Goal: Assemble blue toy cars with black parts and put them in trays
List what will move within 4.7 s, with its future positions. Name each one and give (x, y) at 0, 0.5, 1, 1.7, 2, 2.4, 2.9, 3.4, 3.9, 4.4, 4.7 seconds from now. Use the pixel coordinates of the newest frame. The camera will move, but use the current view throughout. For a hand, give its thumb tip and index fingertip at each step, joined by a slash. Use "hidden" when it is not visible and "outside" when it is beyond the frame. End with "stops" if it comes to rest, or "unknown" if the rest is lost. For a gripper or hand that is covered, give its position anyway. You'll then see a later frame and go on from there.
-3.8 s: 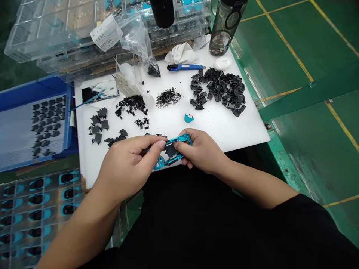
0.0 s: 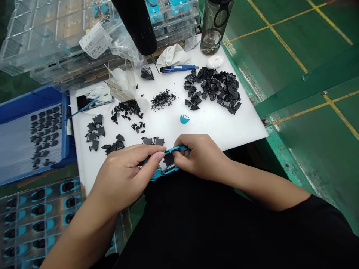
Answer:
blue toy car body: (168, 161) (168, 163) (177, 175) (179, 178) (179, 178) (165, 167) (162, 152) (159, 151) (165, 144) (170, 143) (177, 140)
left hand: (163, 153)/(166, 149) (161, 170)/(166, 156) (167, 185)/(167, 176) (166, 192)/(166, 184) (166, 190)/(167, 182) (163, 176)/(157, 149) (155, 159)/(157, 137) (148, 149)/(163, 139) (150, 144)/(158, 135) (164, 119)/(169, 131) (111, 138)/(114, 131)
right hand: (178, 153)/(175, 155) (182, 160)/(178, 151) (186, 175)/(181, 163) (189, 172)/(182, 165) (190, 172)/(181, 167) (184, 166)/(175, 155) (184, 154)/(172, 148) (176, 150)/(167, 148) (179, 142)/(173, 139) (172, 132)/(165, 138) (181, 123)/(168, 135)

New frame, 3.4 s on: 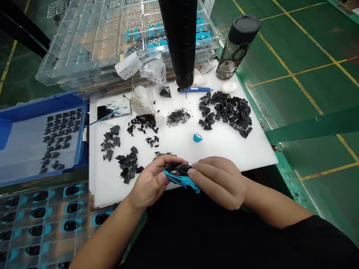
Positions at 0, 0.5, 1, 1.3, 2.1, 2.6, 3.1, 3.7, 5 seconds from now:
blue toy car body: (181, 176) (183, 166) (186, 164) (190, 160) (192, 159) (190, 157) (189, 157) (190, 157) (187, 159)
left hand: (170, 173)/(181, 161) (170, 165)/(175, 155) (184, 143)/(185, 151) (132, 155)/(134, 147) (140, 164)/(136, 154) (145, 148)/(145, 148) (126, 155)/(126, 156) (96, 128)/(90, 126) (143, 147)/(144, 141)
right hand: (200, 180)/(190, 176) (196, 166)/(191, 163) (191, 156)/(180, 157) (196, 144)/(182, 154) (198, 143)/(185, 152) (195, 142)/(182, 149) (193, 142)/(181, 150) (196, 142)/(184, 151) (190, 145)/(181, 152)

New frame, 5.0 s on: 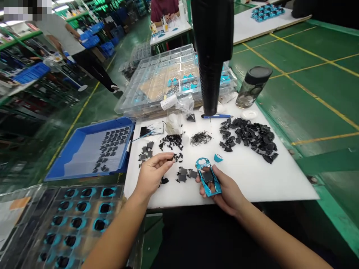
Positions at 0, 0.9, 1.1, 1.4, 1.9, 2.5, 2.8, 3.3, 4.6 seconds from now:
blue toy car body: (208, 177) (204, 186) (205, 187) (204, 188) (202, 190) (205, 192) (206, 194) (209, 187) (208, 186)
left hand: (172, 161)/(172, 157) (194, 177)/(200, 174) (194, 176)/(200, 173) (194, 176)/(201, 172) (196, 173)/(197, 171) (194, 174)/(196, 169) (193, 175)/(193, 168) (131, 141)/(131, 143) (169, 151)/(169, 146)
right hand: (211, 164)/(202, 170) (206, 171)/(193, 177) (206, 172)/(193, 177) (205, 173)/(193, 179) (204, 177)/(195, 184) (204, 176)/(196, 173) (201, 176)/(195, 175) (205, 167)/(201, 168) (199, 166)/(198, 167)

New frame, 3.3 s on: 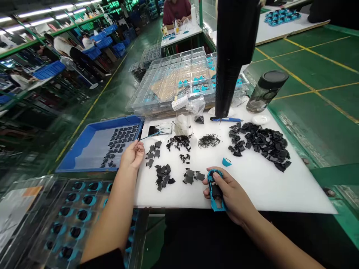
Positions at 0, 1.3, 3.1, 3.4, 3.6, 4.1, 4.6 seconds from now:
white glue bottle: hidden (178, 148) (187, 167) (189, 168) (190, 169) (190, 169) (150, 142)
left hand: (139, 140)/(139, 141) (179, 151)/(177, 147) (194, 173)/(191, 163) unknown

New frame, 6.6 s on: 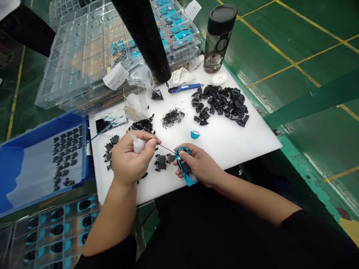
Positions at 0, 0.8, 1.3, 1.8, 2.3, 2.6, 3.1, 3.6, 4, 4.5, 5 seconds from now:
blue toy car body: (186, 167) (186, 166) (188, 167) (189, 167) (188, 166) (190, 165) (191, 165) (190, 162) (197, 156) (192, 159) (192, 158)
thin blue brush: (102, 131) (102, 131) (102, 131) (102, 131) (102, 131) (101, 132) (76, 123) (17, 166) (88, 142) (138, 147) (137, 147)
white glue bottle: (139, 145) (43, 110) (109, 113) hidden hidden hidden hidden hidden hidden hidden hidden
left hand: (153, 139)/(154, 140) (68, 103)/(72, 104) (117, 110)/(117, 109) (158, 121)/(154, 118) (136, 128)/(127, 124) (82, 133)/(89, 135) (63, 126)/(69, 125) outside (52, 146)/(64, 140) (126, 142)/(128, 143) (126, 145)/(127, 145)
right hand: (177, 151)/(175, 151) (177, 149)/(176, 151) (179, 148)/(176, 149) (179, 149)/(177, 151) (178, 149)/(178, 150) (180, 148)/(180, 148) (181, 147)/(179, 145) (174, 156)/(185, 144) (194, 136)/(181, 144) (189, 138)/(176, 145) (189, 139)/(177, 146)

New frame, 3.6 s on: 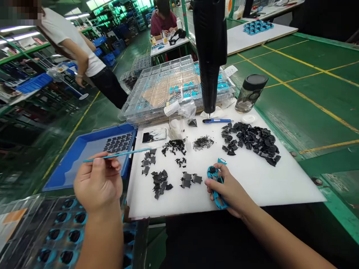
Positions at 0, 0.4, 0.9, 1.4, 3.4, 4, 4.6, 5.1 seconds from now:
blue toy car body: (217, 187) (224, 183) (219, 184) (219, 183) (220, 184) (220, 183) (247, 184) (250, 183)
thin blue brush: (117, 155) (163, 150) (184, 161) (183, 161) (124, 137) (144, 140) (152, 141) (152, 141)
left hand: (103, 155)/(105, 156) (152, 149)/(153, 146) (178, 155)/(179, 156) (179, 158)/(177, 158) (116, 129)/(113, 139) (134, 141)/(136, 145) (191, 172)/(190, 166) (182, 166)/(182, 164)
right hand: (204, 177)/(212, 169) (223, 164)/(209, 168) (218, 165)/(205, 168) (218, 165)/(206, 169) (219, 166)/(206, 167) (220, 166)/(206, 167) (251, 164)/(232, 162) (252, 165)/(234, 162)

